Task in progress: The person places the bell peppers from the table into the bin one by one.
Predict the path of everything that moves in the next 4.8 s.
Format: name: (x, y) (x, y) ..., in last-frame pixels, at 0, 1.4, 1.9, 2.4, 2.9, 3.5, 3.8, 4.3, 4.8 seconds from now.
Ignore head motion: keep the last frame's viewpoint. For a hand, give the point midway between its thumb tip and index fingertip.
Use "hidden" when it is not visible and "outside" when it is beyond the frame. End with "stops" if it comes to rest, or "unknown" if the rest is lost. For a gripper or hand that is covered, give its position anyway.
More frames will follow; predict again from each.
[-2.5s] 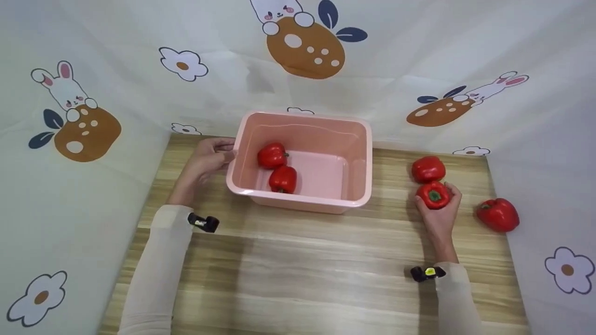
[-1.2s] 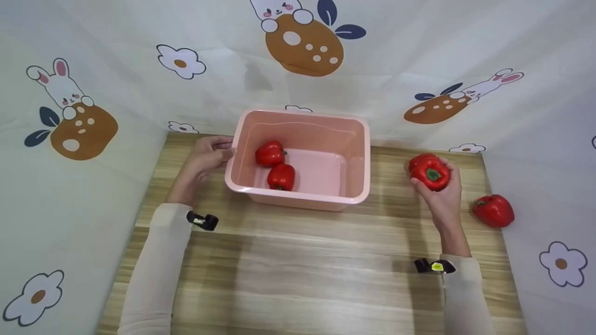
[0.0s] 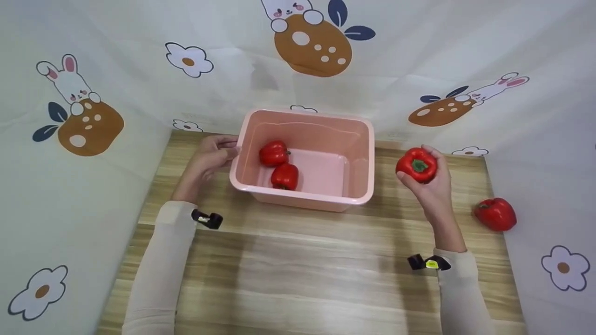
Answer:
red bell pepper: (418, 165) (381, 145) (371, 142) (364, 137) (353, 138) (344, 138) (342, 138) (339, 135) (306, 179)
right hand: (407, 162) (377, 144) (369, 142) (362, 140) (352, 144) (347, 144) (344, 144) (340, 142) (341, 133)

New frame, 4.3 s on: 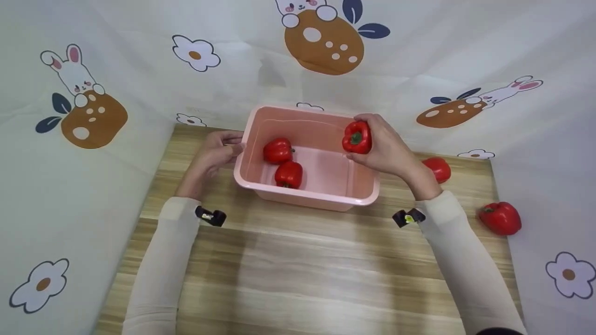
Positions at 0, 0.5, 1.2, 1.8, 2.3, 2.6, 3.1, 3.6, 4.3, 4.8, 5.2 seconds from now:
red bell pepper: (357, 138) (314, 183) stops
right hand: (347, 142) (348, 132) (363, 137) (389, 150) (408, 161) (413, 166) (428, 179) (439, 194) (448, 206) (447, 200) (443, 191)

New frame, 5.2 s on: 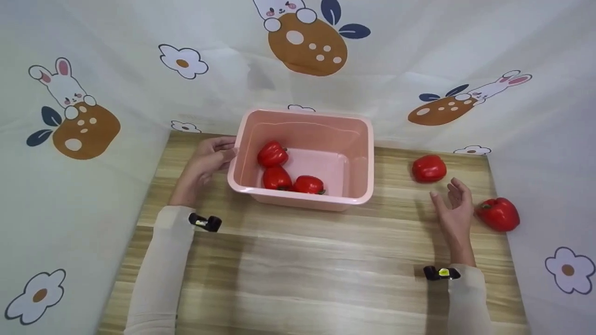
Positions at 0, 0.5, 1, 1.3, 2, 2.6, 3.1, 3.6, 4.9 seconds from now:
red bell pepper: (429, 168) (429, 168) (429, 163) (428, 162) (425, 159) (428, 166) (424, 167) (424, 164) (400, 151)
right hand: (439, 189) (430, 179) (427, 168) (428, 162) (421, 157) (422, 163) (421, 165) (419, 160) (393, 148)

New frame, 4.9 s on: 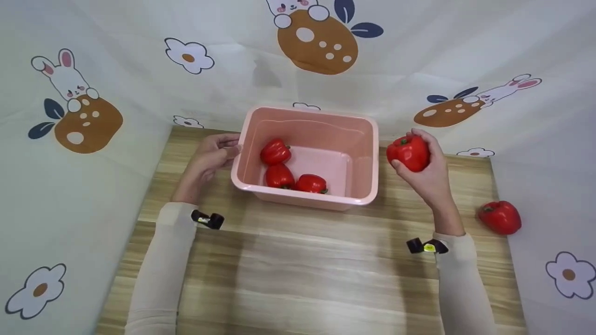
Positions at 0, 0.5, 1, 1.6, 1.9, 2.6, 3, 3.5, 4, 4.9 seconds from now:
red bell pepper: (408, 153) (396, 149) (379, 148) (364, 143) (356, 142) (350, 141) (326, 163) stops
right hand: (398, 149) (387, 144) (369, 144) (355, 143) (346, 143) (338, 143) (345, 136) (360, 139) (381, 144) (413, 163)

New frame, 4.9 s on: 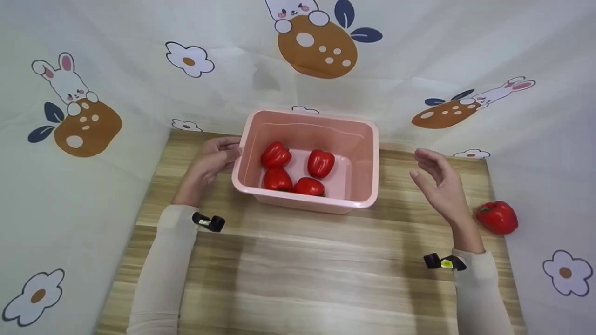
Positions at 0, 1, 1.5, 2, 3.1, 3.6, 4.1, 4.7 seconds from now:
right hand: (411, 164) (452, 195) (477, 213) (492, 227) (507, 235) (503, 224) (498, 215) (492, 212)

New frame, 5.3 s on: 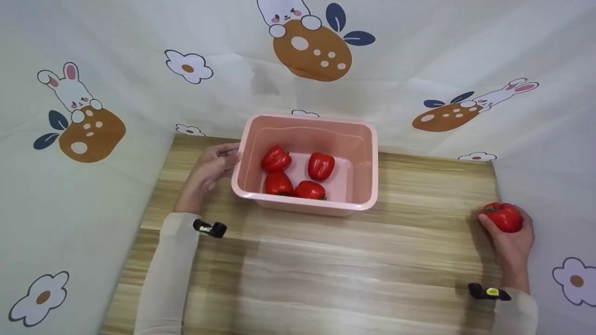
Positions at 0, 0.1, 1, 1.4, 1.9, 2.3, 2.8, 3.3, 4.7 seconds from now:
red bell pepper: (502, 217) (501, 217) (496, 217) (492, 211) (484, 201) (472, 191) (454, 184) (439, 171) (390, 158)
right hand: (497, 213) (496, 213) (491, 212) (486, 206) (477, 195) (463, 187) (447, 178) (430, 165) (379, 153)

